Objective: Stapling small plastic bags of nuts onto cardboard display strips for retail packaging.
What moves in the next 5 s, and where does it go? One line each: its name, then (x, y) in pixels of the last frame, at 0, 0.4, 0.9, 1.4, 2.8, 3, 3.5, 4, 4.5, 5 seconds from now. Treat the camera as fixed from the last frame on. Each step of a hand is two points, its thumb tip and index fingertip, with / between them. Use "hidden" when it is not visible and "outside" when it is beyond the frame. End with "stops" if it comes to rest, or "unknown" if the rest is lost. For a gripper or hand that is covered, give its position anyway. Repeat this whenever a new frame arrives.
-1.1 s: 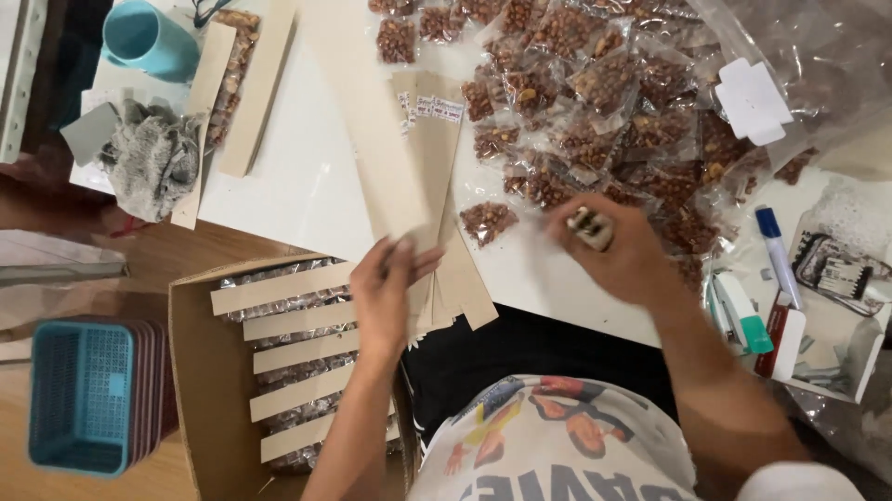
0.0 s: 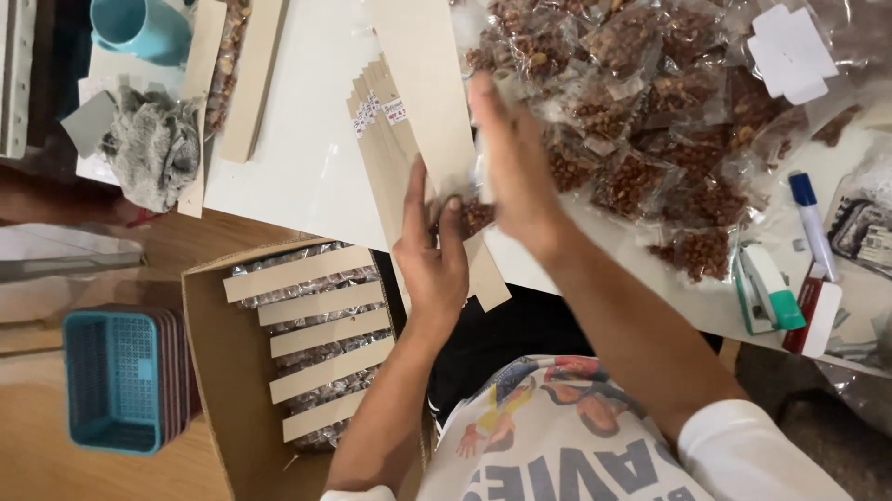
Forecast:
long cardboard display strip: (425, 90) (321, 101) (409, 91) (452, 79) (415, 115) (429, 104) (462, 90) (460, 81) (419, 91) (460, 82)
small beige stapler: (481, 156) (480, 163) (490, 166) (481, 152) (540, 130) (555, 163) (530, 146) (492, 147) (567, 65) (521, 96)
small bag of nuts: (471, 217) (435, 238) (459, 226) (471, 213) (506, 235) (513, 236) (512, 234) stops
small bag of nuts: (490, 203) (487, 204) (469, 210) (474, 204) (501, 220) stops
small bag of nuts: hidden hidden hidden hidden (533, 144) (547, 201) (505, 212) (490, 214) (490, 198) (502, 211)
small bag of nuts: (482, 69) (482, 69) (482, 69) (482, 69) (482, 69) (482, 69) (485, 70) (488, 70) (491, 71) (498, 190)
left hand: (454, 208)/(420, 171) (413, 229)/(422, 223) (422, 186)/(445, 183) (466, 206)/(475, 191) (471, 186)/(473, 192) (483, 183)/(485, 167) (484, 184)/(492, 167) (474, 196)/(448, 143) (454, 177)/(450, 164) (476, 171)/(487, 194)
right hand: (485, 85)/(475, 126) (467, 183)/(472, 150) (464, 196)/(471, 174) (484, 80)/(497, 91) (533, 124)/(542, 115) (529, 212)/(526, 192) (505, 165)/(517, 154) (497, 76)/(505, 137) (542, 87)/(532, 86) (494, 105)/(496, 117)

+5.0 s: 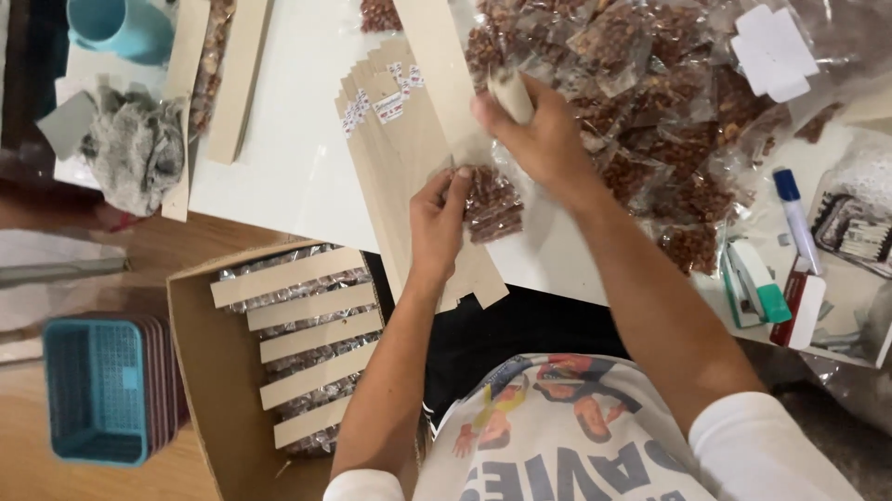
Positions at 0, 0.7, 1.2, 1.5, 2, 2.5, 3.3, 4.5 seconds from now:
long cardboard display strip: (449, 81) (451, 88) (465, 97) (486, 93) (436, 108) (464, 116) stops
small beige stapler: (510, 95) (644, 62) (529, 138) (525, 133) (611, 38) (520, 128) (604, 124) (593, 147)
small bag of nuts: (496, 232) (522, 251) (525, 257) (522, 252) (520, 267) (518, 272) (532, 281) (546, 285)
small bag of nuts: (495, 221) (519, 239) (522, 245) (520, 241) (514, 254) (514, 260) (527, 268) (540, 272)
small bag of nuts: (493, 210) (515, 226) (519, 233) (518, 229) (509, 241) (510, 246) (522, 254) (534, 257)
small bag of nuts: (489, 189) (507, 207) (515, 220) (515, 218) (502, 228) (504, 232) (515, 239) (527, 242)
small bag of nuts: hidden hidden (510, 199) (512, 200) (490, 206) (500, 216) (508, 223) (519, 228)
small bag of nuts: hidden hidden hidden hidden hidden (493, 190) (496, 199) (510, 211)
left hand: (466, 171)/(478, 193) (477, 177)/(469, 164) (481, 172)/(492, 180) (494, 183)/(487, 222) (459, 176)/(446, 166) (469, 169)/(489, 176) (472, 169)/(465, 154) (477, 165)/(457, 154)
right hand: (483, 103)/(485, 115) (659, 65)/(665, 39) (501, 155)/(520, 127) (521, 71)/(513, 116) (615, 55)/(627, 38) (492, 140)/(500, 130) (606, 129)/(616, 104) (615, 163)/(611, 126)

